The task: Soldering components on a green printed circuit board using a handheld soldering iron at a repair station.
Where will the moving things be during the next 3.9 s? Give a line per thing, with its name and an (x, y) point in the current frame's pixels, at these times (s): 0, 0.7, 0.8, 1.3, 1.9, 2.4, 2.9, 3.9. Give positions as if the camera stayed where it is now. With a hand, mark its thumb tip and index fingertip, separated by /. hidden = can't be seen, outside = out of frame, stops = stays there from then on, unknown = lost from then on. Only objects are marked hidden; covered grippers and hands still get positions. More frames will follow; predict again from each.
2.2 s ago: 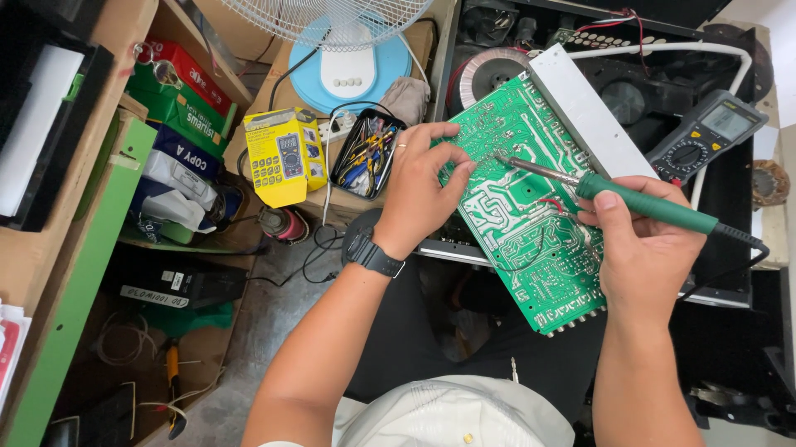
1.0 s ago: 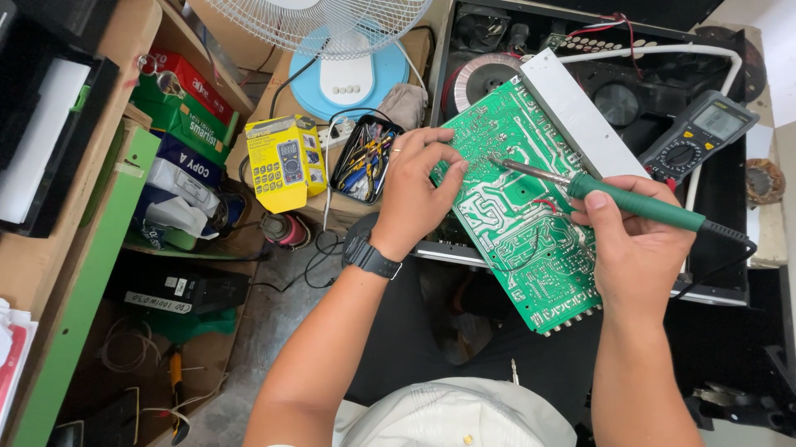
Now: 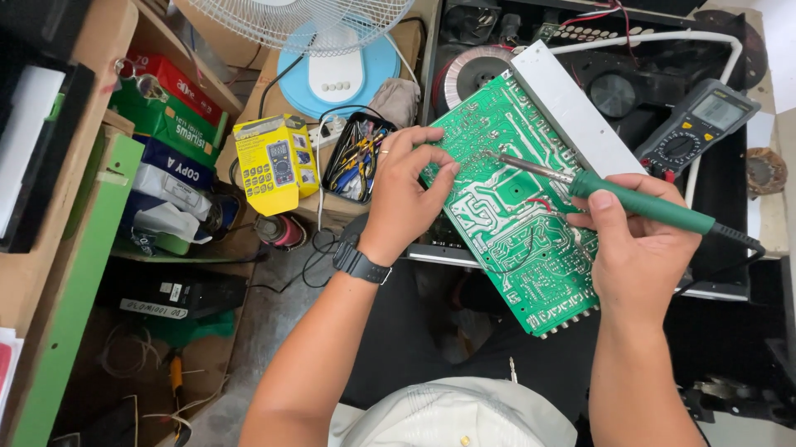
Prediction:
right hand: (602, 189)/(611, 183) (590, 192)/(605, 183) stops

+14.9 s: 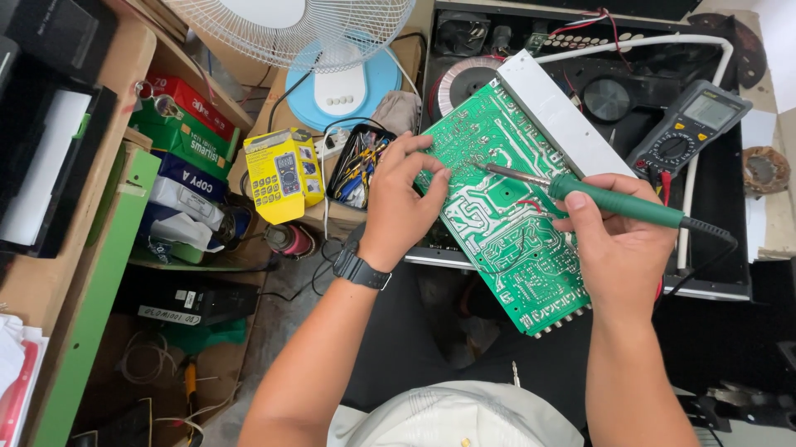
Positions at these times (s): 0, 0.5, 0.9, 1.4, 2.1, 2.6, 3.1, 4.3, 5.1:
green-handled soldering iron: (587, 195) (594, 195) (594, 193) (594, 192) (596, 194) (594, 193) (601, 192) outside (794, 177)
thin solder wire: (458, 168) (454, 171) (450, 178) (452, 188) (451, 189) (450, 189) (451, 190) (436, 193) (451, 192)
left hand: (444, 173)/(440, 175) (441, 178)/(437, 183) (436, 185)/(435, 190) (438, 195)/(438, 197) (438, 196)/(438, 198) (436, 195)/(438, 199) (438, 196)/(439, 199) (427, 190)/(424, 182) (441, 193)/(441, 182)
right hand: (573, 193)/(585, 185) (581, 192)/(592, 185) (581, 191)/(594, 184) (577, 191)/(589, 184) (575, 191)/(587, 183) (575, 190)/(587, 183) (591, 191)/(600, 184) outside outside

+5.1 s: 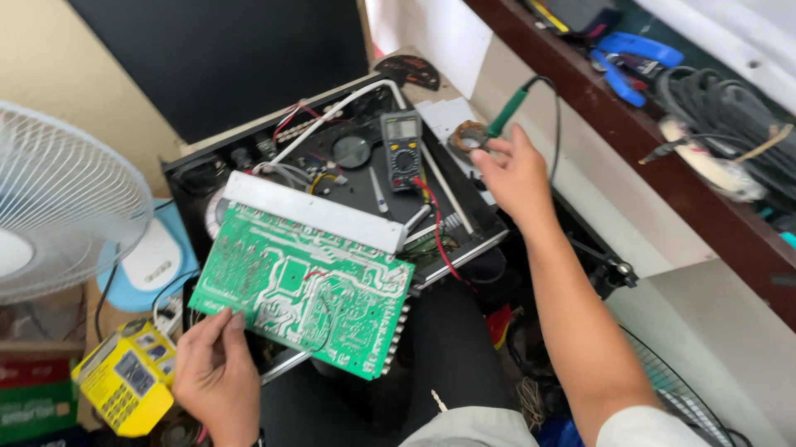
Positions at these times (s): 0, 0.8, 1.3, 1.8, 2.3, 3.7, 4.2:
thin solder wire: (244, 310) (291, 296) (337, 281) (322, 299) (269, 307) (402, 187) (397, 196)
left hand: (236, 317)/(227, 309) (286, 312)/(285, 303) (332, 323)/(330, 301) (293, 325)/(305, 323) (205, 332)/(201, 316) (241, 306)/(239, 295) (239, 309)/(238, 303)
right hand: (478, 151)/(516, 124) (320, 316)/(305, 293) (353, 279)/(350, 280) (341, 277)/(337, 285) (319, 278)/(318, 285) (417, 182)/(414, 181) (410, 194)/(411, 192)

